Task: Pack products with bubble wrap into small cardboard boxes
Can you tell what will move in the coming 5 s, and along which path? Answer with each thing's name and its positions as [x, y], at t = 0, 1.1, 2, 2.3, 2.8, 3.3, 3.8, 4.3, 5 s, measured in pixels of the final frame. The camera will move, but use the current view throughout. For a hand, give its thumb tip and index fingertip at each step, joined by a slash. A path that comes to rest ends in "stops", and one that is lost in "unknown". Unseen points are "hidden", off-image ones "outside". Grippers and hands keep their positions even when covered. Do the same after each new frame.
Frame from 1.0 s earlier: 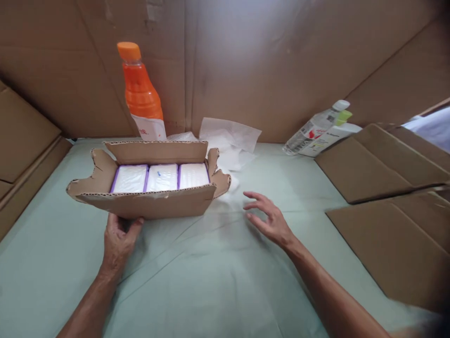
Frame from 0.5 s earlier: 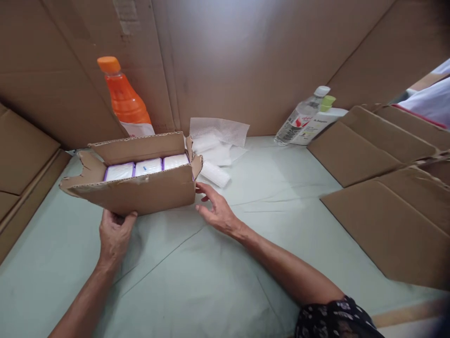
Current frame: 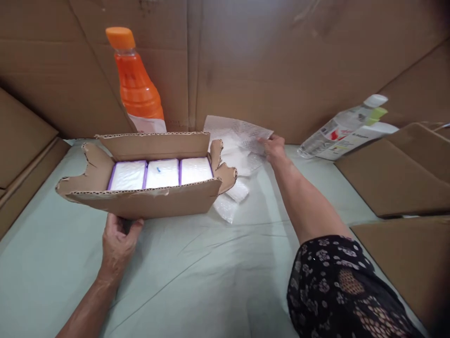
cardboard box of purple tissue packs: [151, 183] [162, 185] [168, 200] [164, 168] [157, 165] stops
wide bubble wrap sheet: hidden [180, 276] [176, 273] [176, 273] [184, 270] [181, 271] [166, 267] [178, 250] [172, 247]
left hand: [142, 217]/[130, 211] [120, 280]/[128, 257] [137, 225]/[129, 202] [138, 192]/[131, 171] [149, 283]/[160, 262] [114, 297]/[132, 273] [95, 311]/[110, 305] [144, 270]/[158, 260] [101, 267]/[95, 239]

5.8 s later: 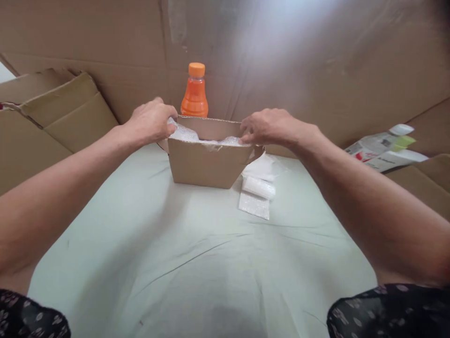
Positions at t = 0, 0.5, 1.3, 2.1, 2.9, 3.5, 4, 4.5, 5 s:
cardboard box of purple tissue packs: [210, 158] [210, 158] [209, 155] [146, 169] [120, 126] [114, 128] stops
wide bubble wrap sheet: [207, 140] [207, 142] [96, 110] [96, 110] [96, 110] [96, 110] hidden hidden hidden
cardboard box of red snack bags: [444, 302] [444, 302] [444, 302] [444, 302] [444, 302] [444, 302] [444, 302] outside [236, 231]
curled bubble wrap strip: [257, 195] [257, 195] [257, 195] [257, 195] [257, 195] [257, 195] [257, 195] [257, 195] [361, 275]
left hand: [175, 124]/[176, 121] [191, 135]/[189, 133] [177, 155]/[176, 143] [122, 187]/[114, 177] [137, 176]/[120, 160] [130, 172]/[116, 161] [167, 220]/[169, 206] [174, 226]/[175, 213] [186, 269]/[183, 240]
right hand: [238, 139]/[248, 136] [218, 148]/[233, 154] [233, 160]/[238, 148] [181, 169]/[182, 148] unknown

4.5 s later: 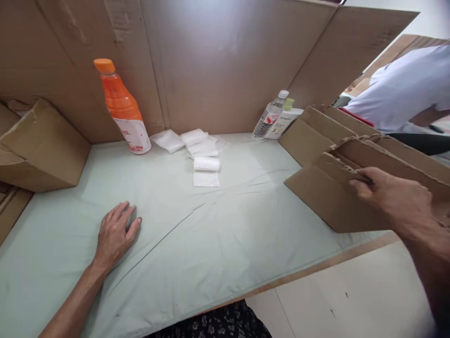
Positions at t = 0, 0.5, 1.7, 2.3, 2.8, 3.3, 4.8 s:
cardboard box of red snack bags: [348, 191] [192, 206] [138, 172] [175, 189] [150, 154] [156, 155] [156, 155]
curled bubble wrap strip: [207, 170] [263, 193] [198, 154] [232, 168] [232, 168] hidden [157, 255]
left hand: [137, 218]/[137, 208] [152, 246]/[148, 226] [131, 207]/[117, 202] unknown
right hand: [346, 178]/[348, 176] [242, 201]/[233, 197] [200, 161]/[193, 160] [205, 195]/[201, 193] [192, 176]/[189, 164] unknown

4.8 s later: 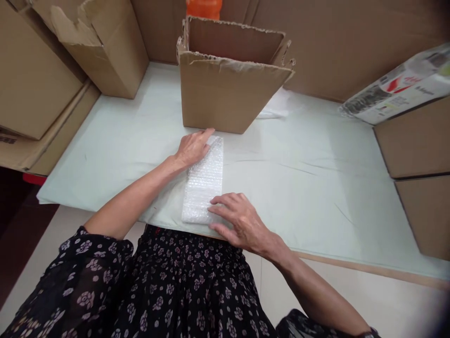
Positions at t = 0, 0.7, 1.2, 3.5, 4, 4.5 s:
cardboard box of red snack bags: [229, 80] [229, 80] [229, 80] [219, 91] [227, 97] [249, 103]
curled bubble wrap strip: [204, 180] [206, 171] [206, 172] [209, 104] hidden hidden
left hand: [204, 144]/[212, 129] [191, 192]/[195, 182] [195, 190]/[200, 177] [183, 116]/[194, 120] [174, 127]/[164, 102] [207, 159]/[195, 128]
right hand: [210, 224]/[208, 213] [215, 207]/[211, 199] [217, 204]/[212, 194] [215, 119]/[229, 122] [297, 99]/[298, 95] unknown

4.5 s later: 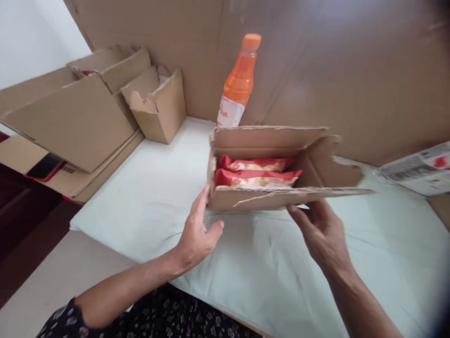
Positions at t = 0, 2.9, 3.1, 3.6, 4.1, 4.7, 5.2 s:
cardboard box of red snack bags: [271, 174] [140, 146] stops
cardboard box with white product carton: hidden [298, 216] [241, 180] [226, 172] [224, 171] [238, 154] [236, 152]
folded bubble wrap strip: hidden [288, 143] [288, 143] [288, 143] [288, 143] [288, 143] [346, 131]
left hand: [224, 218]/[215, 185] [221, 224]/[221, 205] [201, 197]/[193, 193] [193, 192]/[180, 181] [192, 193]/[179, 180] [207, 181]/[195, 173] [205, 184]/[196, 175]

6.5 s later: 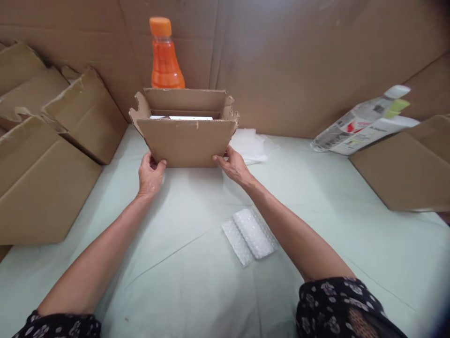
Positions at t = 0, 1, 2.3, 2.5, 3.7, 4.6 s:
folded bubble wrap strip: [249, 235] [210, 239] [207, 259] [205, 241] [212, 229] [208, 239]
left hand: [163, 158]/[157, 150] [202, 240]/[201, 212] [188, 272]/[194, 262] [182, 250]/[192, 248] [189, 243]/[198, 233] [185, 258]/[177, 226]
right hand: [212, 154]/[211, 147] [246, 211]/[239, 204] [239, 274]/[223, 248] [227, 290]/[219, 268] [215, 274]/[213, 254] [216, 254]/[209, 241]

